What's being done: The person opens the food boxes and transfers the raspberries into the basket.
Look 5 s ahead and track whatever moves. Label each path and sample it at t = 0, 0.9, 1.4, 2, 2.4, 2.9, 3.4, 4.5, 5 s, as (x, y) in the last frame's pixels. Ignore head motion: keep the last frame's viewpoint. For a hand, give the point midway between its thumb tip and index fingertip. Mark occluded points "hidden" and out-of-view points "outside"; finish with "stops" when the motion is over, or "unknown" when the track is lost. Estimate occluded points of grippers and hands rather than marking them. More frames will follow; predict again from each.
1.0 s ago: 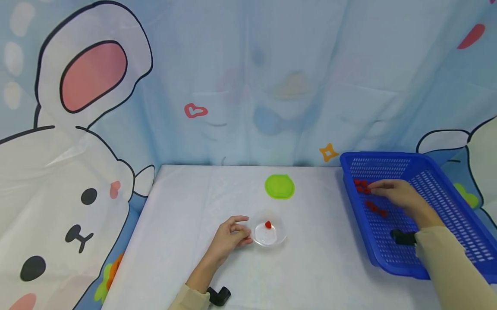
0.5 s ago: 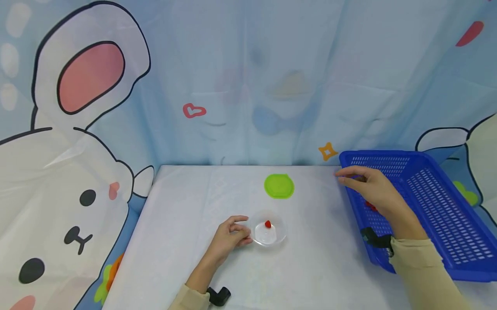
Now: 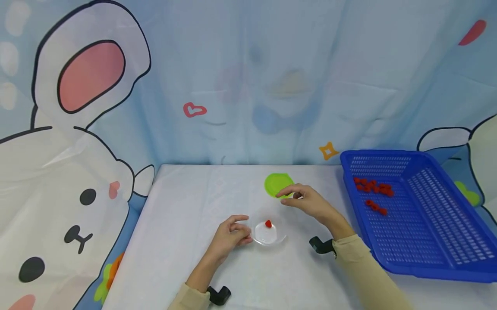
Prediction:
red raspberry: (269, 224) (269, 224) (263, 228) (261, 228) (264, 223) (276, 212) (309, 188) (377, 189) (376, 198)
right hand: (293, 197) (281, 219) (278, 224) (277, 223) (280, 220) (292, 209) (324, 188) (391, 186) (393, 196)

